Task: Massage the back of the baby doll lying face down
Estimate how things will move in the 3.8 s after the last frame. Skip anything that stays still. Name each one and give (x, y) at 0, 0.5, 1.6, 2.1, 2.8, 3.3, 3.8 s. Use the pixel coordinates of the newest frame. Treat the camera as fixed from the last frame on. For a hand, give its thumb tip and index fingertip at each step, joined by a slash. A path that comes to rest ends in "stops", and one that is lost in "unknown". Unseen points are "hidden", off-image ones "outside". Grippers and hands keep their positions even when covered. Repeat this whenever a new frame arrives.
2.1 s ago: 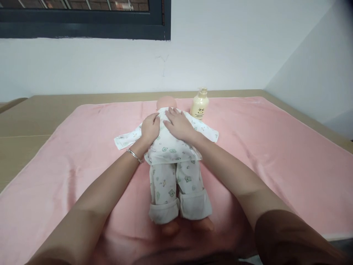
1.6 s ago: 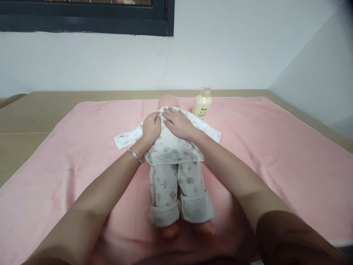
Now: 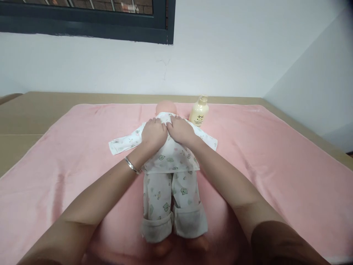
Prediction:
right hand: (169, 122)/(170, 122) (166, 125)/(166, 119) (169, 123)/(169, 124) (168, 127)/(168, 129) (169, 125)/(168, 128) (170, 128)/(170, 134) (167, 123)/(169, 121)

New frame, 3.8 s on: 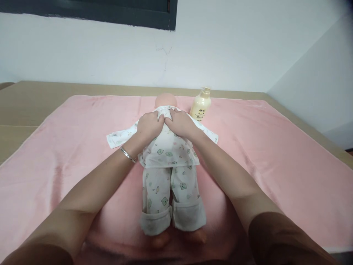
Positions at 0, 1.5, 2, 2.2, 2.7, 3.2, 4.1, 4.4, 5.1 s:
left hand: (162, 115)/(160, 121) (163, 120)/(161, 117) (160, 117)/(162, 114) (161, 118)/(161, 112) (162, 121)/(162, 118) (159, 119)/(161, 116) (163, 121)/(163, 117) (163, 124)/(165, 121) (161, 120)/(162, 113)
right hand: (166, 117)/(169, 115) (170, 118)/(169, 121) (167, 124)/(165, 120) (168, 117)/(168, 116) (168, 116)/(168, 116) (165, 120)/(166, 119) (168, 117)/(168, 119) (169, 116)/(171, 117) (166, 120)/(166, 119)

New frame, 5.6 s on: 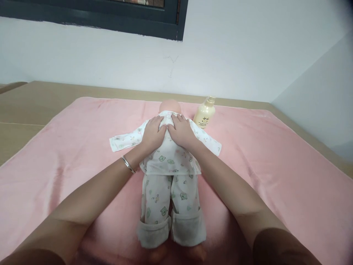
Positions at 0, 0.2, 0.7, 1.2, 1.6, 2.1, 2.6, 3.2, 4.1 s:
left hand: (164, 125)/(164, 117) (165, 124)/(164, 115) (163, 124)/(164, 117) (160, 124)/(164, 118) (160, 124)/(165, 118) (157, 124)/(160, 114) (184, 97)/(188, 97) (192, 83)/(198, 87) (129, 85)/(139, 74)
right hand: (170, 124)/(171, 116) (170, 123)/(168, 116) (171, 124)/(167, 116) (171, 121)/(166, 115) (179, 121)/(168, 108) (186, 112)/(172, 104) (260, 69)/(241, 70) (205, 106)/(202, 93) (210, 98)/(206, 96)

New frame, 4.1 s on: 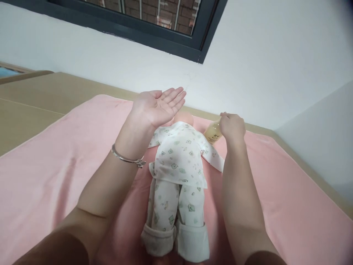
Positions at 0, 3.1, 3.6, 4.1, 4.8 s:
right hand: (225, 117)/(219, 115) (261, 124)/(226, 91) unknown

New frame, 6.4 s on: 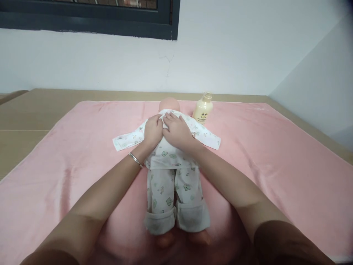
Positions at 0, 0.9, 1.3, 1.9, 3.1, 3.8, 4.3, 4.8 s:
left hand: (160, 120)/(165, 116) (168, 124)/(165, 118) (166, 123)/(166, 117) (164, 120)/(167, 117) (165, 123)/(168, 124) (165, 122)/(168, 123) (165, 121)/(165, 119) (165, 119)/(162, 119)
right hand: (166, 127)/(163, 117) (172, 120)/(177, 113) (175, 118)/(175, 117) (172, 122)/(172, 115) (172, 124)/(174, 123) (172, 122)/(172, 123) (172, 120)/(171, 117) (171, 120)/(174, 116)

